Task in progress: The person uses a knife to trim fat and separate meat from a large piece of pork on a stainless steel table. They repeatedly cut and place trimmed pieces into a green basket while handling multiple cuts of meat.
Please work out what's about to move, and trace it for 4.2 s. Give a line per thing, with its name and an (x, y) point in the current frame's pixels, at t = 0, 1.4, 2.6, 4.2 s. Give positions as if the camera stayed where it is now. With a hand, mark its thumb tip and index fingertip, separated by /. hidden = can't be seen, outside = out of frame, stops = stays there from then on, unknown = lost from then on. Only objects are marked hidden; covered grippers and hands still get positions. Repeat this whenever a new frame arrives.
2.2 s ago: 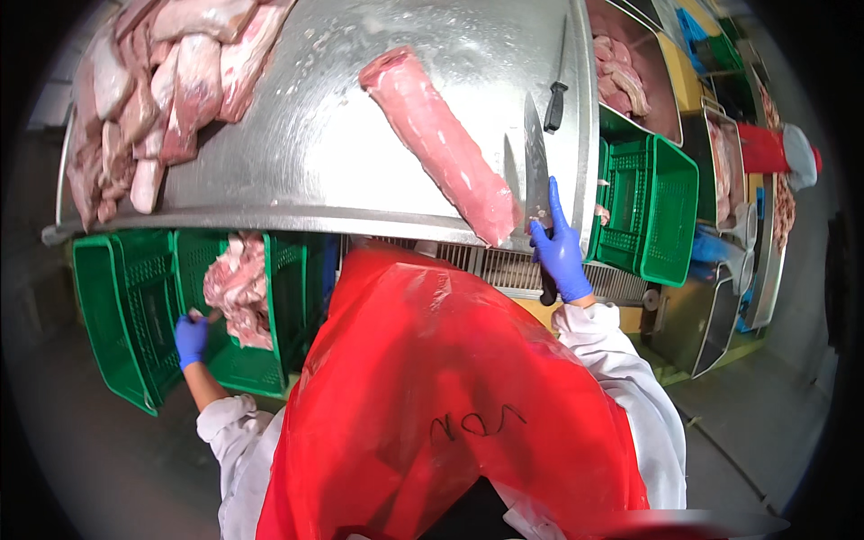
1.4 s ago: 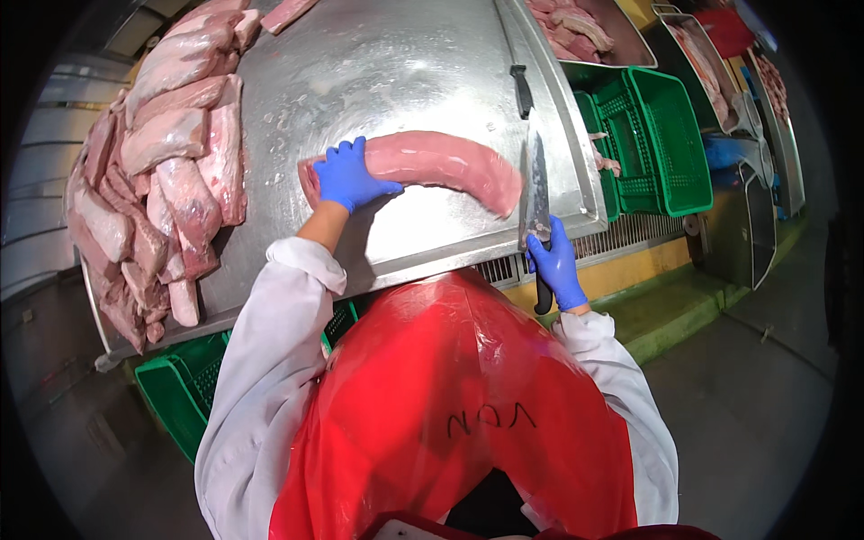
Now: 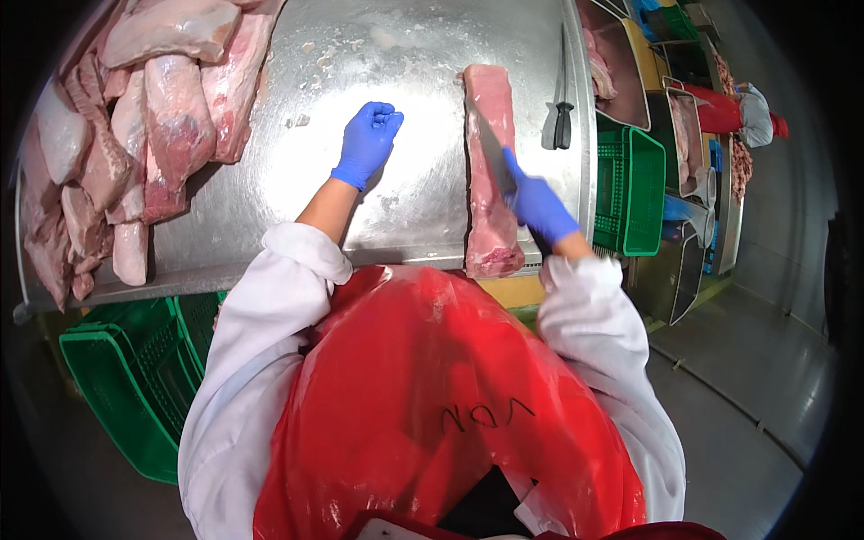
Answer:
large black-handled knife: (505, 175) (474, 179) (467, 211) (550, 158)
lean trimmed pork loin: (491, 169) (491, 169) (384, 160) hidden
left hand: (401, 117)/(392, 112) (227, 311)/(219, 323) (350, 153)/(341, 132) unknown
right hand: (516, 200)/(511, 155) (475, 207)/(481, 163) (481, 229)/(476, 189) (545, 187)/(567, 152)

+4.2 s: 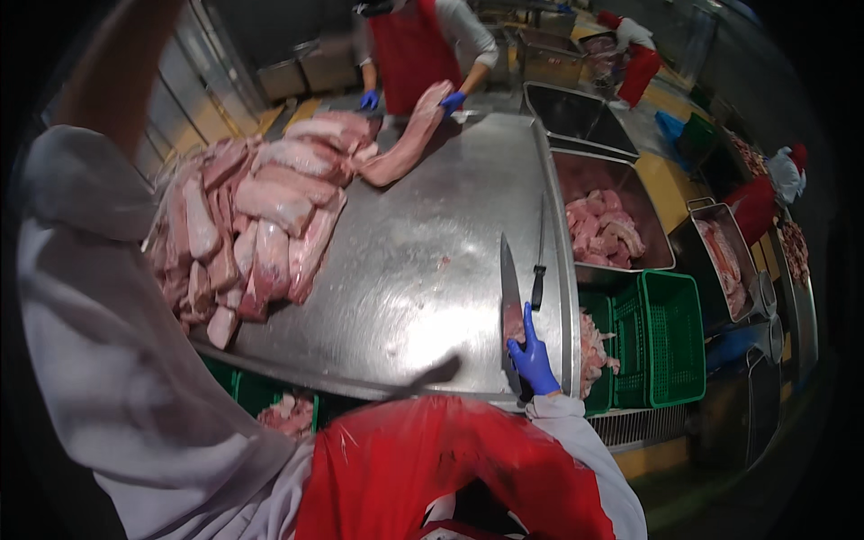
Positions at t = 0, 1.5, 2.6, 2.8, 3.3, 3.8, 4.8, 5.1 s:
large black-handled knife: (513, 317) (513, 348) (631, 233) (610, 268) (567, 330) (495, 300) (469, 295) (466, 296)
long fat-covered pork loin: (200, 223) (197, 217) (287, 298) (340, 310) (380, 317) (437, 298) (432, 284) (432, 284)
left hand: outside (216, 231)/(191, 235) (326, 311)/(319, 310) (391, 347)/(393, 320) (376, 348)/(353, 307) (445, 295)/(429, 263) (452, 274)/(456, 249) (453, 270)/(455, 246)
right hand: (512, 344)/(529, 309) (504, 375)/(528, 340) (612, 252)/(622, 231) (645, 162)/(658, 140) (552, 341)/(575, 322) (486, 308)/(507, 289) (465, 294)/(481, 269) (461, 305)/(477, 276)

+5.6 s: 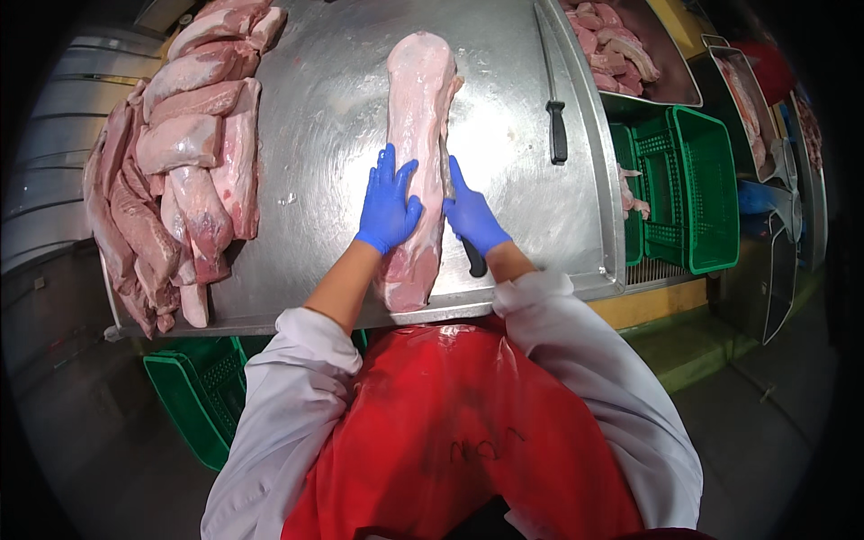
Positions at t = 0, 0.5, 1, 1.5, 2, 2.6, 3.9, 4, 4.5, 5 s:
large black-handled knife: (452, 196) (443, 312) (569, 329) (605, 235) (375, 239) (385, 278) (630, 225) (626, 214) (621, 209) (614, 218)
long fat-covered pork loin: (416, 173) (416, 173) (416, 173) (416, 173) (416, 173) (416, 173) (327, 249) (342, 265) (390, 220) (391, 204)
long strip of pork side meat: hidden hidden (445, 96) (469, 216) (193, 282) (132, 391) hidden hidden hidden hidden
left hand: (415, 199)/(412, 161) (421, 179)/(418, 150) (443, 151)/(429, 129) (411, 206)/(419, 193) (187, 278)/(188, 260) (136, 426)/(130, 407) (294, 240)/(297, 190) (296, 255)/(302, 214) (339, 248)/(359, 236) (454, 185)/(440, 145)
right hand: (448, 203)/(457, 161) (446, 324)/(455, 278) (559, 357)/(590, 314) (602, 253)/(620, 208) (404, 246)/(363, 223) (406, 279)/(366, 270) (625, 257)/(642, 218) (622, 244)/(637, 202) (620, 231)/(635, 188) (611, 241)/(627, 197)

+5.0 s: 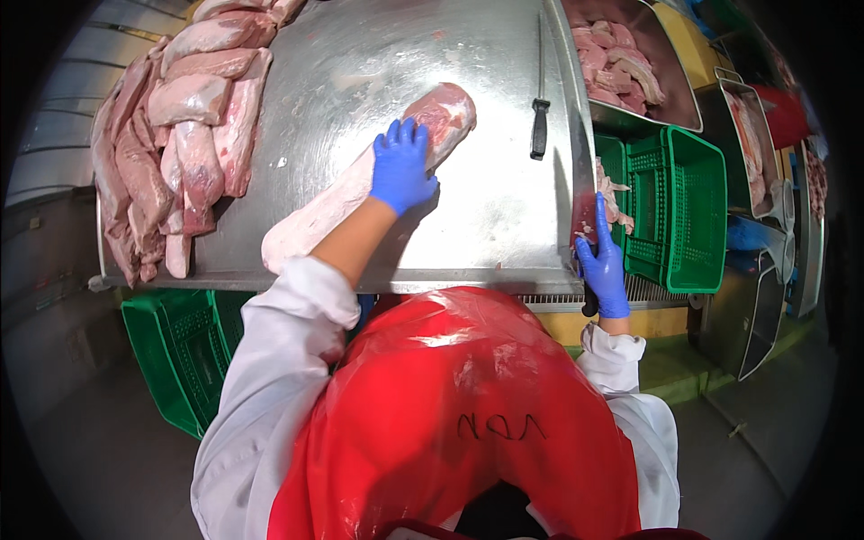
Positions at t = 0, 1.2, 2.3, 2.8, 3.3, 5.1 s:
large black-handled knife: (585, 216) (459, 128) (404, 180) (385, 211) (371, 240) (463, 237)
fatty pork trimming strip: hidden hidden (406, 127) (378, 128) (320, 151) hidden
left hand: (431, 166)/(422, 127) (427, 127)/(422, 127) (423, 101)/(420, 106) (391, 86)/(394, 91) (323, 89)/(335, 94) unknown
right hand: (580, 239)/(600, 197) (454, 144)/(470, 103) (394, 172)/(406, 132) (390, 236)/(392, 187) (380, 257)/(376, 209) (456, 264)/(476, 217)

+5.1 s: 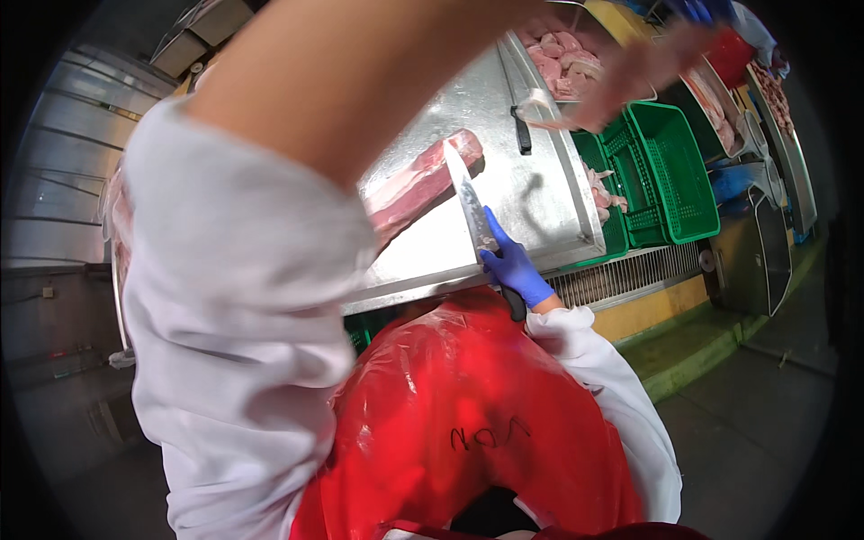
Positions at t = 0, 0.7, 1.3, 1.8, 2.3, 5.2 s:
large black-handled knife: (481, 229) (512, 174) (456, 165) (460, 208) (433, 211) (335, 331)
fatty pork trimming strip: hidden hidden (440, 148) (416, 154) (406, 148) hidden
right hand: (480, 254)/(487, 210) (508, 184)/(515, 146) (464, 180)/(457, 151) (461, 215)/(448, 177) (433, 222)/(429, 182) (345, 335)/(311, 313)

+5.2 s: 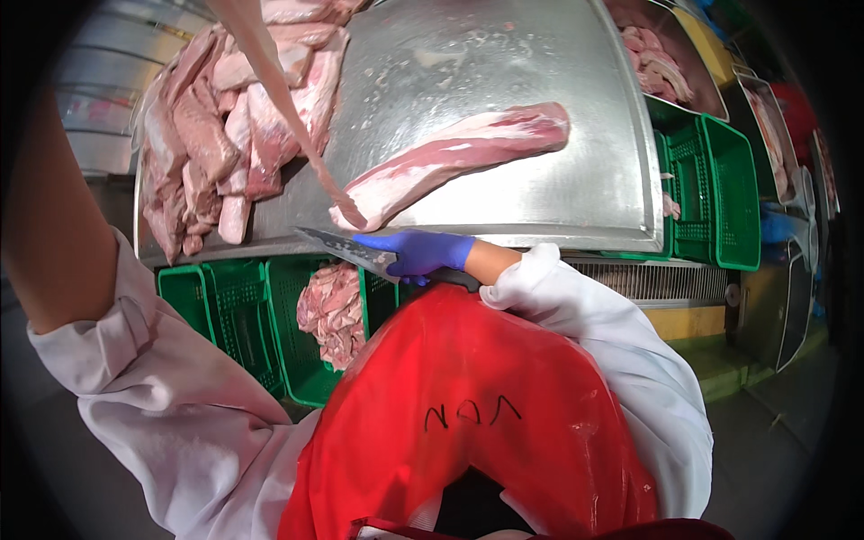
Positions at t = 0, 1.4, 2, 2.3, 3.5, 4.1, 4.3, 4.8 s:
large black-handled knife: (378, 259) (465, 88) (477, 150) (508, 144) (462, 141) (482, 172) (473, 175) (491, 188)
long fat-covered pork loin: (445, 155) (451, 130) stops
small flap of pork fat: hidden hidden hidden hidden hidden (434, 146) (423, 150) (407, 163)
right hand: (389, 266)/(355, 235) (472, 98)/(462, 66) (482, 170)/(483, 131) (511, 161)/(517, 120) (480, 158)/(458, 128) (490, 183)/(465, 151) (484, 186)/(457, 155) (502, 195)/(470, 168)

